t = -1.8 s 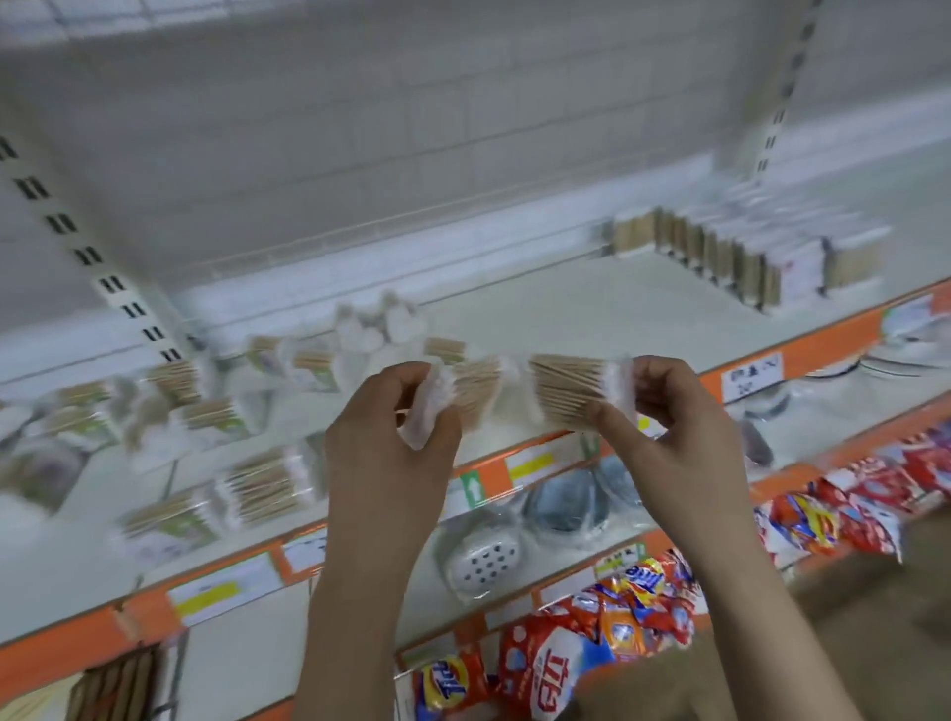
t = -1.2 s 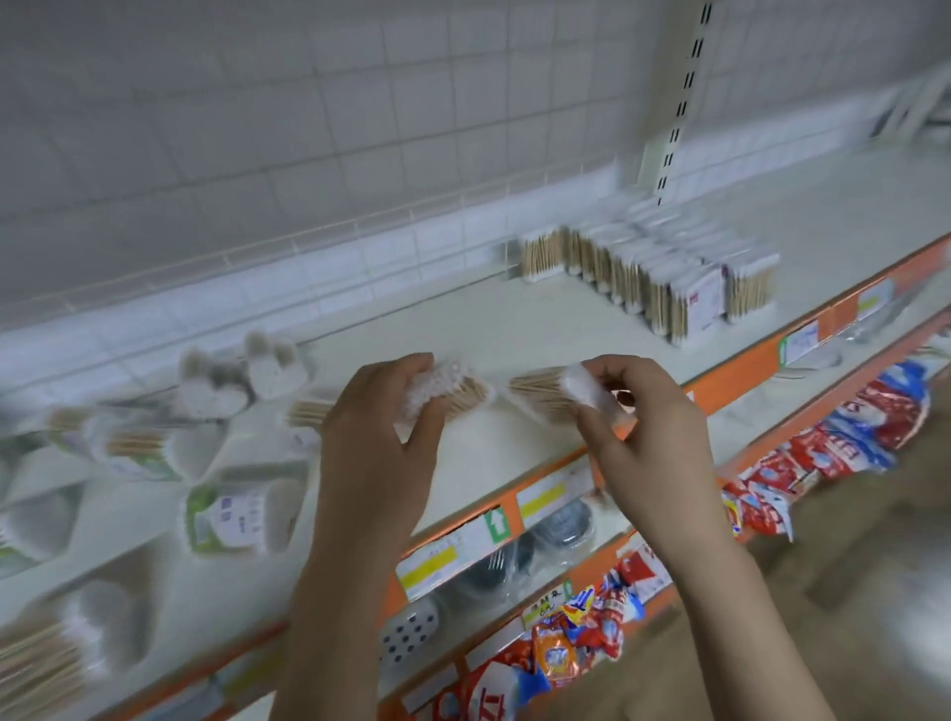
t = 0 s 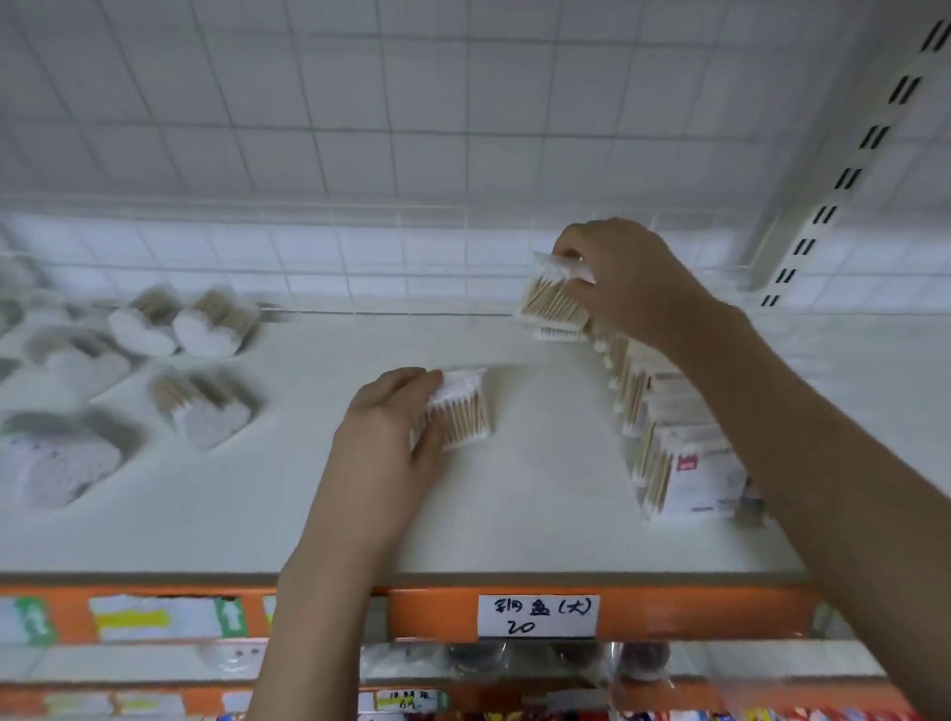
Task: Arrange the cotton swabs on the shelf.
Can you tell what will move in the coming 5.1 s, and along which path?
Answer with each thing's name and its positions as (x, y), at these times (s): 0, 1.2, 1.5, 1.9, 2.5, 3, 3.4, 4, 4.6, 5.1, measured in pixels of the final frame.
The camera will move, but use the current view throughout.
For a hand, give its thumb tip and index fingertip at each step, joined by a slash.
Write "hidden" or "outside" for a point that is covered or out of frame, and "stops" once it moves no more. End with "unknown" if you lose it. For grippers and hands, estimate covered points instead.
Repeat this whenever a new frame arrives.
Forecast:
bag of cotton swabs: (453, 409) (564, 342) (573, 337) (577, 336) (571, 329) stops
bag of cotton swabs: (556, 294) (592, 293) (592, 293) (592, 293) hidden hidden hidden hidden hidden hidden
left hand: (424, 427)/(439, 378) (537, 322)/(554, 299) (549, 311)/(563, 291) (553, 312)/(555, 290) (476, 374)/(464, 337) outside outside outside outside outside
right hand: (580, 268)/(564, 256) (654, 288)/(642, 255) (663, 296)/(652, 265) (640, 314)/(630, 281) (511, 361)/(510, 326) outside outside outside outside outside

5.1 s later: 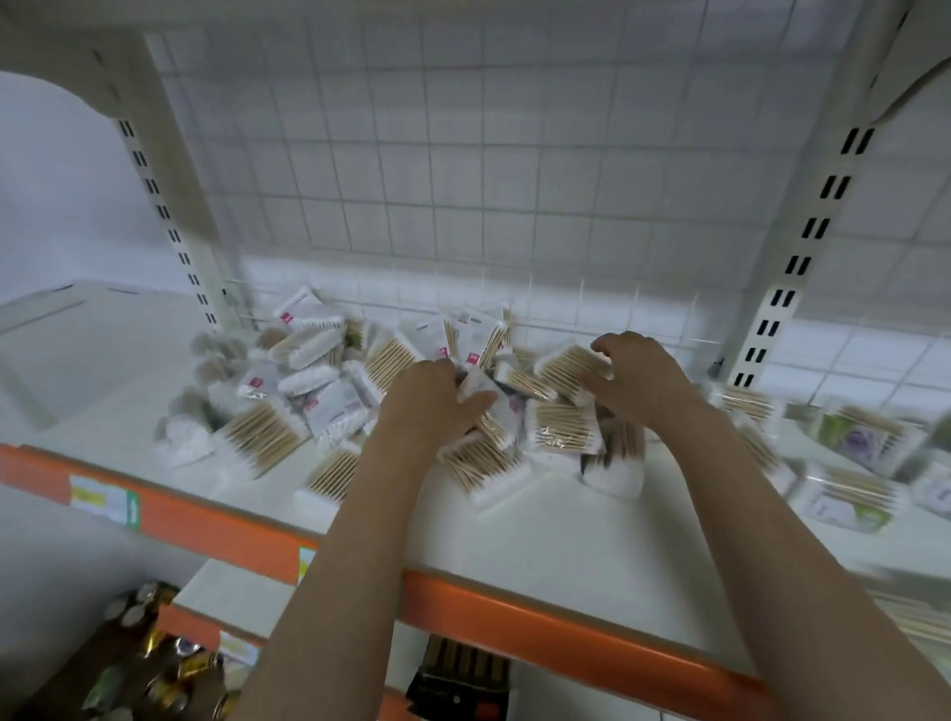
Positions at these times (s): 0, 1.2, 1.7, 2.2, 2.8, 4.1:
bag of cotton swabs: (490, 407) (557, 401) (938, 519) outside outside outside
bag of cotton swabs: (574, 372) (683, 399) outside hidden outside outside
left hand: (493, 390)/(460, 383) (550, 418)/(561, 364) (926, 556)/(935, 531) outside outside outside
right hand: (581, 368)/(593, 344) (693, 425)/(691, 363) outside unknown

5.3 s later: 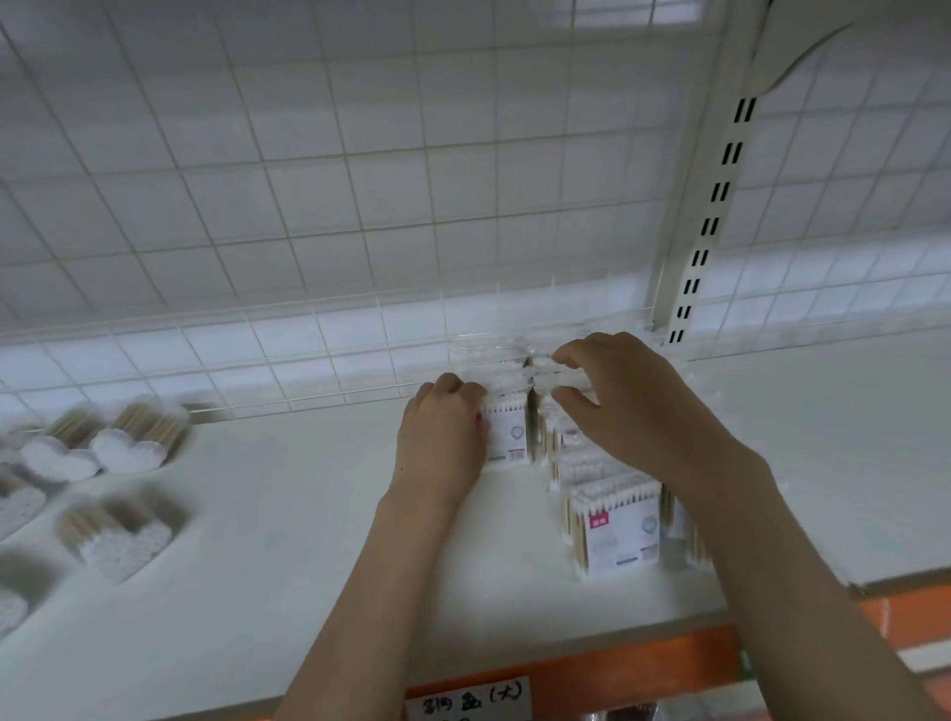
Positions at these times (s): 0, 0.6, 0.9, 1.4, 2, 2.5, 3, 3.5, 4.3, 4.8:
left hand: (474, 412)/(478, 393) (294, 487)/(290, 455) outside outside outside outside outside outside outside outside
right hand: (553, 372)/(547, 340) (343, 473)/(353, 431) (37, 572)/(62, 521) outside outside outside outside outside outside outside

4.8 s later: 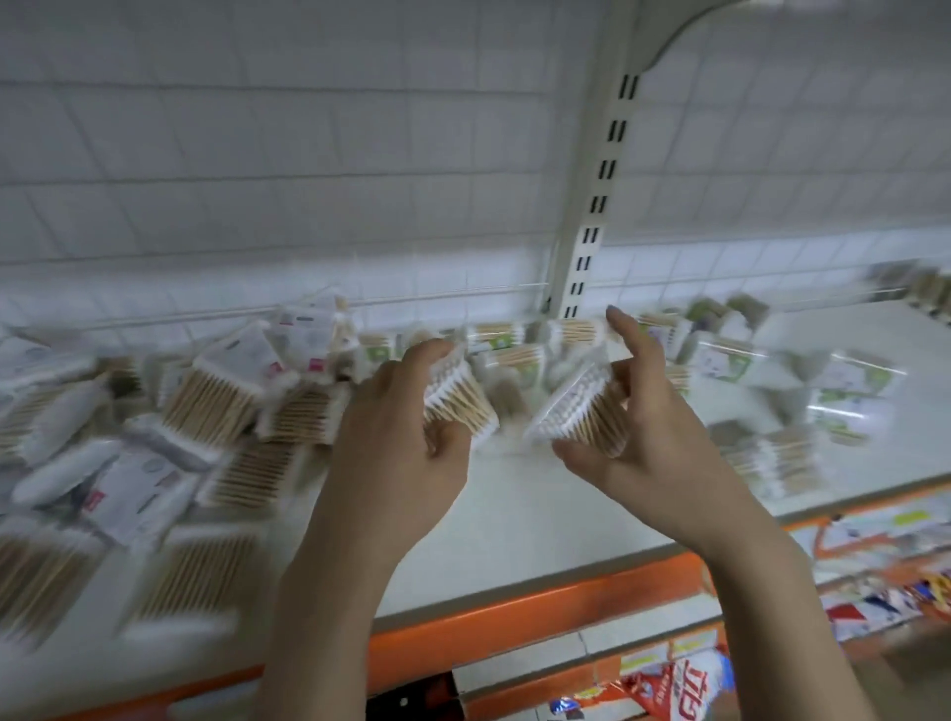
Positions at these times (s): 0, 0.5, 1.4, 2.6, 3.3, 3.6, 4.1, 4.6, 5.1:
bag of cotton swabs: (458, 395) (896, 406) outside outside outside outside outside stops
bag of cotton swabs: (582, 407) outside outside outside outside outside outside hidden hidden
left hand: (455, 421)/(463, 335) (885, 435)/(906, 380) outside outside outside outside outside outside outside
right hand: (554, 440)/(597, 312) outside outside outside outside outside outside outside outside

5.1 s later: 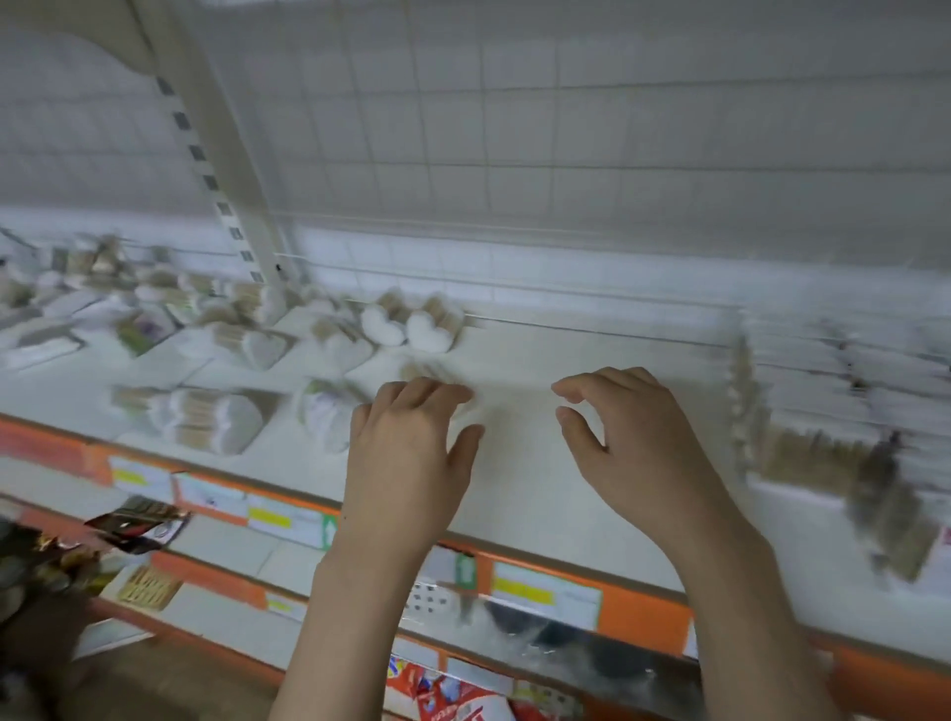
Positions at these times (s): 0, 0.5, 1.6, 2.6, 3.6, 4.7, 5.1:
bag of cotton swabs: hidden outside outside outside outside (186, 346) (298, 347)
bag of cotton swabs: hidden (46, 342) (46, 342) (51, 344) outside (283, 393) (401, 410)
left hand: (472, 431)/(465, 401) (63, 440)/(64, 414) outside outside outside (173, 354)/(173, 328) (280, 354)/(282, 326)
right hand: (563, 407)/(551, 385) (170, 410)/(174, 391) outside (21, 345)/(92, 333) outside (281, 421)/(275, 382) (399, 429)/(404, 376)

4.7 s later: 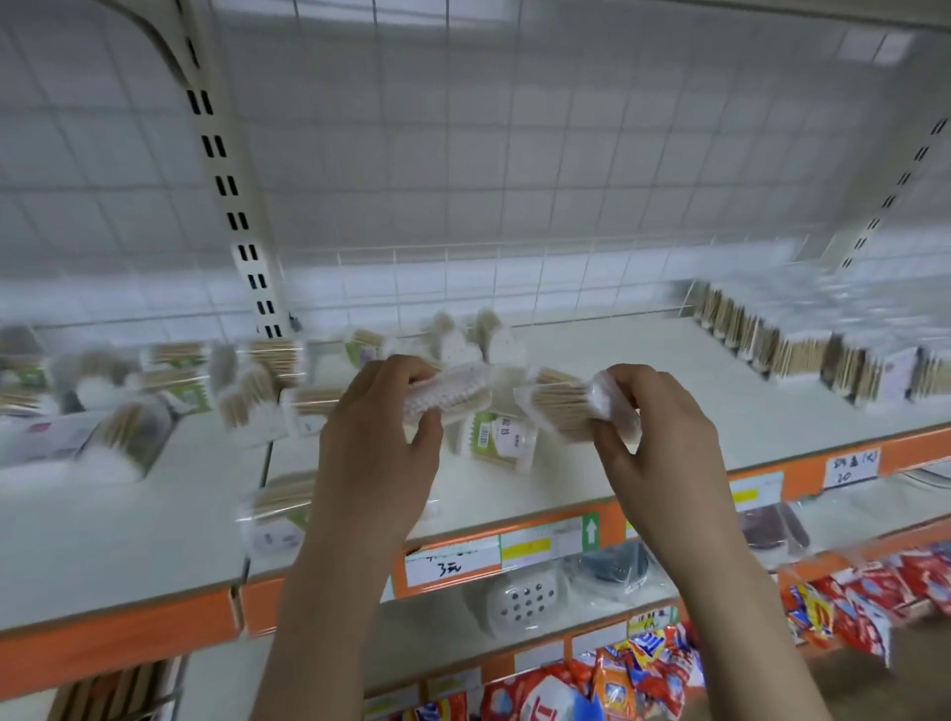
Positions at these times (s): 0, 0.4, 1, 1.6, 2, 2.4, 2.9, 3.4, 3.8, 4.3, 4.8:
bag of cotton swabs: (449, 392) (568, 359) (794, 375) (821, 385) (861, 380) (865, 372) hidden hidden hidden hidden hidden
bag of cotton swabs: (572, 404) (655, 388) (836, 371) (810, 363) (813, 349) (813, 349) hidden hidden hidden hidden hidden
left hand: (431, 406)/(435, 376) (544, 372)/(547, 344) (762, 385)/(766, 364) (790, 392)/(795, 370) (827, 384)/(825, 360) (832, 376)/(830, 352) (761, 366)/(740, 338) (473, 435)/(451, 409) (250, 543)/(223, 519) (66, 628)/(31, 607) outside
right hand: (602, 425)/(596, 390) (675, 400)/(666, 357) (861, 379)/(842, 353) (829, 348)/(803, 335) (861, 329)/(835, 307) (891, 339)/(866, 329) (814, 342)/(793, 327) (581, 408)/(560, 388) (411, 466)/(390, 447) (278, 490)/(254, 474) outside

